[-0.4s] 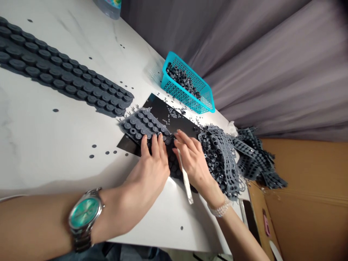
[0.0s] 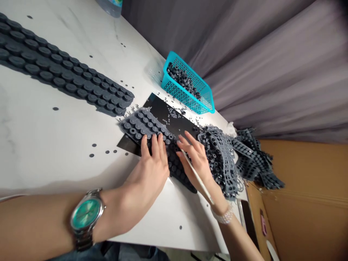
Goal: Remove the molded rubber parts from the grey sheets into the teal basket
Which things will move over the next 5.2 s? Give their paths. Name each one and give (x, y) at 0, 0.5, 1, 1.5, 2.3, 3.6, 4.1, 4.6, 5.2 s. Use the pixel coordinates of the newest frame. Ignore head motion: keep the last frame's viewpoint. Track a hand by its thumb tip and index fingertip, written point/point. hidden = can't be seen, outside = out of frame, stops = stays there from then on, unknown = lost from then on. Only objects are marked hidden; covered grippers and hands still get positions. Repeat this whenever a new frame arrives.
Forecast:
white pen-shaped tool: (196, 176) (189, 184) (182, 182) (189, 174) (193, 152) (189, 167) (182, 170) (178, 169) (191, 176)
left hand: (155, 166)/(165, 146) (156, 163)/(163, 143) (156, 164)/(162, 145) (157, 163)/(162, 145) (157, 164)/(163, 145) (163, 162)/(164, 144) (157, 163)/(162, 146) (157, 164)/(162, 146) (162, 162)/(166, 147)
right hand: (181, 151)/(177, 146) (172, 158)/(166, 152) (173, 152)/(165, 147) (173, 148)/(167, 142) (183, 135)/(179, 131) (174, 140)/(168, 135) (166, 147)/(159, 141) (164, 146)/(156, 140) (173, 148)/(167, 142)

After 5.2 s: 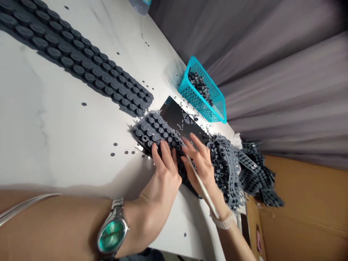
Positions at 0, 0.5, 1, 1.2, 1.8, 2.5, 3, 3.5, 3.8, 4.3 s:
white pen-shaped tool: (202, 186) (197, 192) (208, 173) (210, 174) (192, 183) (203, 171) (186, 173) (195, 174) (188, 175) (188, 171)
right hand: (185, 155)/(181, 148) (179, 161)/(174, 155) (201, 149)/(198, 140) (196, 151)/(192, 144) (175, 156)/(170, 149) (186, 145)/(182, 138) (172, 148)/(166, 141) (176, 149)/(171, 142) (173, 150)/(166, 143) (175, 145)/(167, 138)

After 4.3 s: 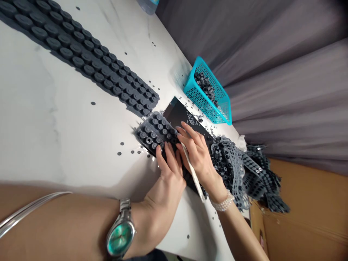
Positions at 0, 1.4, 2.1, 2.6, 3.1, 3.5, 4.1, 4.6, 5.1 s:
white pen-shaped tool: (193, 173) (191, 169) (194, 166) (189, 169) (200, 150) (187, 163) (180, 164) (187, 166) (181, 159)
right hand: (180, 146)/(173, 139) (175, 145)/(168, 138) (178, 139)/(173, 131) (173, 144)/(167, 137) (188, 132)/(185, 125) (170, 140)/(162, 133) (171, 135)/(164, 128) (170, 141)/(163, 134) (173, 132)/(167, 125)

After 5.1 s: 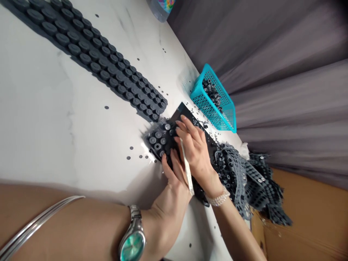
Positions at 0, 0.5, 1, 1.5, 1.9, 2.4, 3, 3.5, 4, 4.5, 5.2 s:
white pen-shaped tool: (186, 165) (193, 168) (183, 166) (216, 145) (203, 171) (202, 192) (196, 187) (203, 189) (197, 184) (199, 188) (205, 172)
right hand: (180, 138)/(174, 130) (175, 141)/(169, 134) (169, 139)/(162, 133) (200, 123)/(198, 118) (184, 144)/(178, 136) (182, 163)/(175, 155) (184, 155)/(178, 149) (183, 158)/(178, 152) (178, 157)/(171, 150) (178, 158)/(171, 153) (188, 147)/(184, 139)

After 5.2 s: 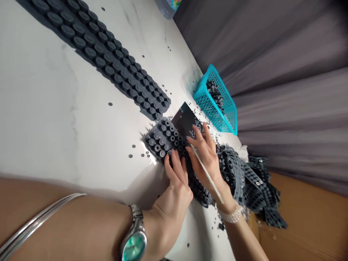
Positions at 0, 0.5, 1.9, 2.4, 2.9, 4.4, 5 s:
white pen-shaped tool: (207, 173) (194, 180) (199, 181) (196, 179) (193, 181) (184, 163) (232, 178)
right hand: (190, 148)/(186, 139) (175, 153)/(168, 147) (177, 154)/(170, 146) (178, 150)/(170, 143) (175, 152)/(169, 147) (176, 134)/(168, 128) (224, 152)/(224, 146)

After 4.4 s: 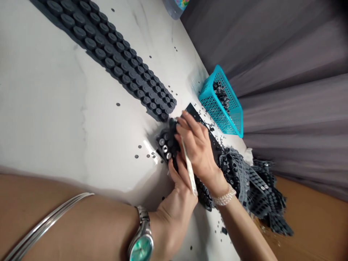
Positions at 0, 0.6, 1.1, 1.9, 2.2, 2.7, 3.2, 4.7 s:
grey rubber sheet with molded rings: (183, 159) (183, 157) (182, 152) (166, 149) (165, 145) (160, 148) (159, 150) (159, 152)
white pen-shaped tool: (189, 165) (237, 182) (222, 253) (240, 183) (228, 179) (213, 189) (205, 186) (218, 190)
left hand: (186, 181)/(190, 164) (190, 175)/(187, 165) (189, 148)/(190, 135) (190, 147)/(190, 132) (200, 164)/(205, 154) (200, 168)/(207, 156) (201, 169)/(207, 156) (202, 171)/(209, 157)
right hand: (182, 136)/(174, 129) (229, 155)/(229, 148) (225, 215)/(219, 199) (240, 168)/(228, 160) (222, 162)/(218, 157) (211, 167)/(206, 159) (210, 165)/(206, 157) (213, 168)/(210, 161)

